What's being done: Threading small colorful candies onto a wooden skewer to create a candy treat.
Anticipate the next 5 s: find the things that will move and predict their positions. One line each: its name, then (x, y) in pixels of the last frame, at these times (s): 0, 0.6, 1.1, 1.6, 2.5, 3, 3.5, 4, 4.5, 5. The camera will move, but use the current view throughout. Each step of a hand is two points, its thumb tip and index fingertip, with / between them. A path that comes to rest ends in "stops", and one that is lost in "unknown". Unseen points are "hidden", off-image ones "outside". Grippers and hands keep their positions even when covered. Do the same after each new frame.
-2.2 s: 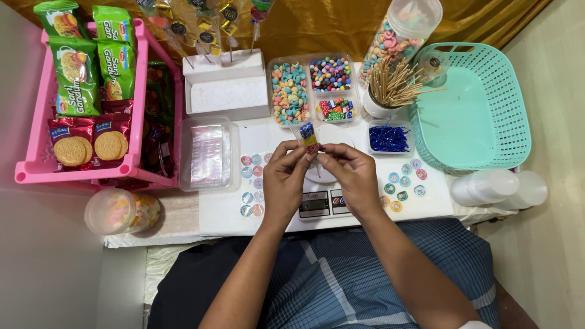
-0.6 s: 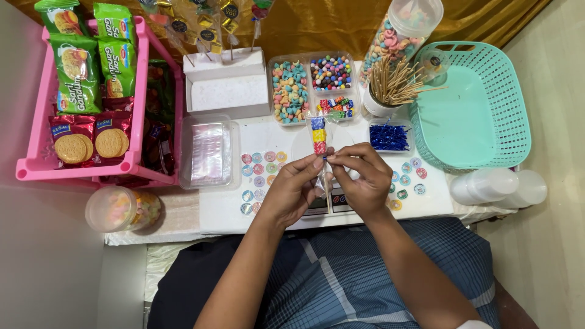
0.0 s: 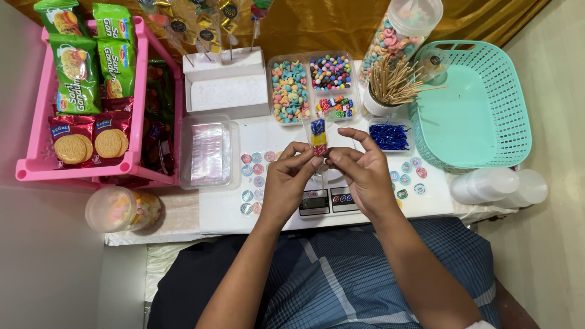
right hand: (335, 156)/(341, 133) (330, 158)/(336, 137) (331, 161)/(345, 141) (333, 164)/(337, 161) (337, 158)/(335, 141) (330, 163)/(340, 141) (331, 166)/(343, 149) (332, 166)/(339, 157) (335, 163)/(342, 156) (331, 161)/(341, 145)

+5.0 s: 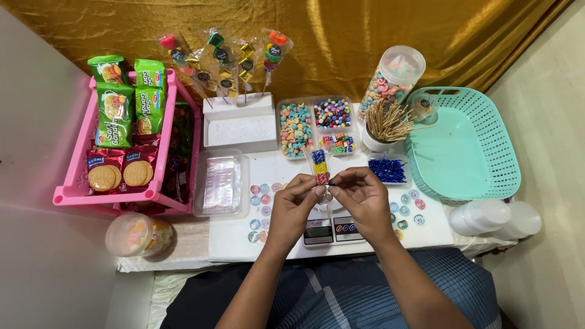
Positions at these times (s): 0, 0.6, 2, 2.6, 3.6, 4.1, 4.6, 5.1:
wrapped candy skewer with blue twist tie: (322, 176) (323, 177) (327, 178) (311, 173) (288, 163) (288, 162) (291, 162) (294, 163)
left hand: (325, 189)/(324, 171) (325, 188)/(323, 171) (327, 191)/(329, 177) (314, 180)/(318, 172) (288, 174)/(296, 167) (287, 173)/(296, 167) (290, 174)/(297, 165) (295, 174)/(302, 166)
right hand: (333, 189)/(341, 175) (341, 183)/(337, 168) (334, 193)/(338, 190) (328, 190)/(324, 180) (343, 226)/(349, 227) (344, 222)/(353, 223) (349, 203)/(351, 205) (351, 197)/(354, 197)

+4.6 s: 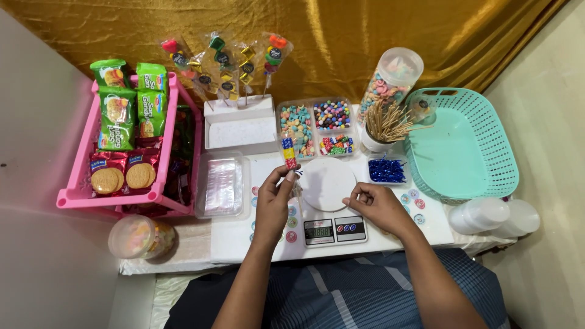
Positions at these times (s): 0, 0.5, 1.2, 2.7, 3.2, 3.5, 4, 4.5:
wrapped candy skewer with blue twist tie: (292, 163) (295, 164) (320, 183) (329, 185) stops
left hand: (291, 174)/(298, 166) (296, 174)/(303, 167) (330, 189)/(326, 188) (268, 183)/(266, 177) (269, 183)/(266, 177) (269, 182)/(266, 177) (268, 182)/(265, 176) (245, 168)/(246, 163)
right hand: (349, 203)/(351, 205) (352, 197)/(354, 197) (333, 204)/(331, 188) (359, 200)/(356, 179) (338, 226)/(339, 173) (339, 231)/(336, 171) (342, 230)/(344, 172) (341, 229)/(346, 174)

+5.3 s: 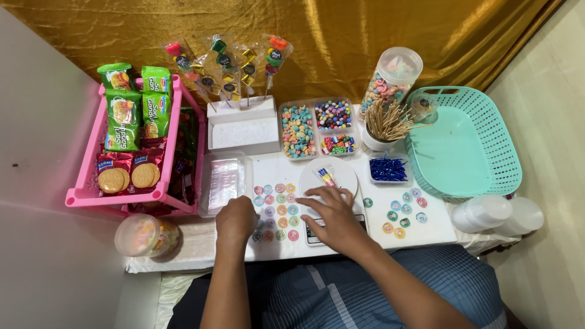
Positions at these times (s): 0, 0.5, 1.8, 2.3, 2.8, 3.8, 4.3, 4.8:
wrapped candy skewer with blue twist tie: (328, 180) (328, 180) (328, 180) (328, 180) (329, 182) (306, 192) (311, 189) (313, 189)
round pink sticker: (258, 190) hidden (287, 177) (324, 171) (327, 173) (332, 178) (330, 175) (332, 180)
left hand: (251, 216)/(249, 214) (248, 226)/(246, 225) (270, 226)/(260, 220) (286, 206)/(281, 203) (299, 206)/(298, 203) (307, 177)/(310, 167) (317, 189)/(306, 158) (320, 190)/(309, 158)
right hand: (305, 219)/(299, 204) (259, 196)/(260, 194) (292, 173)/(285, 170) (324, 173)/(329, 152) (327, 186)/(332, 146) (335, 174)/(337, 169) (334, 176)/(333, 164) (337, 178)/(332, 172)

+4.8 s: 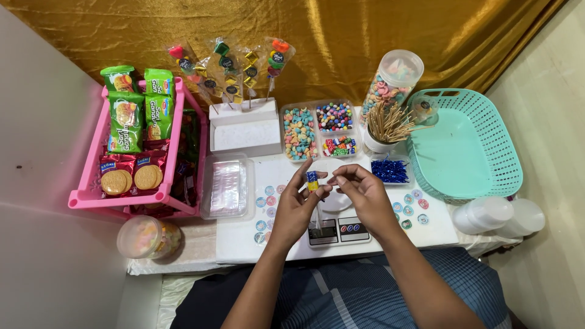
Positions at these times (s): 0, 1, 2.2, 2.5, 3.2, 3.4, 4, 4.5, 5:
wrapped candy skewer with blue twist tie: (314, 190) (328, 197) (330, 197) (329, 197) (325, 197) (324, 195) (324, 197) (325, 197) (329, 200)
round pink sticker: (333, 181) (327, 192) (329, 193) (328, 194) (323, 190) (324, 188) (323, 188) (323, 188) (328, 192)
left hand: (321, 190)/(310, 159) (331, 201)/(320, 164) (333, 196)/(330, 164) (331, 195)/(331, 167) (319, 188)/(323, 167) (317, 185)/(322, 165) (315, 186)/(320, 166) (325, 194)/(322, 166) (327, 193)/(329, 170)
right hand: (337, 178)/(332, 173) (332, 186)/(332, 159) (332, 188)/(331, 159) (328, 186)/(331, 161) (329, 184)/(327, 163) (330, 181)/(326, 161) (330, 188)/(327, 163) stops

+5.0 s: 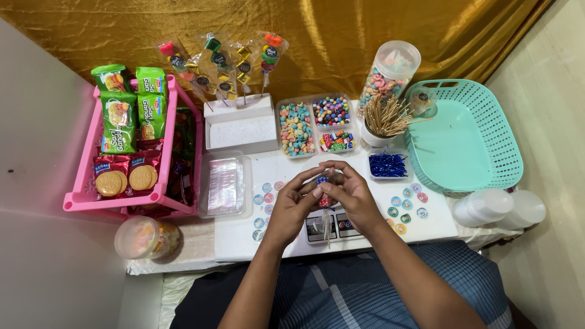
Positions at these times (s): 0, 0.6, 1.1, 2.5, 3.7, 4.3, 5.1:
left hand: (322, 189)/(324, 166) (319, 190)/(314, 160) (314, 188)/(314, 161) (311, 188)/(312, 164) (323, 191)/(321, 163) (315, 184)/(312, 162) (315, 186)/(317, 160)
right hand: (324, 184)/(321, 162) (327, 179)/(322, 167) (326, 180)/(321, 167) (322, 186)/(320, 164) (327, 183)/(321, 163) (315, 196)/(313, 166) (329, 184)/(323, 173)

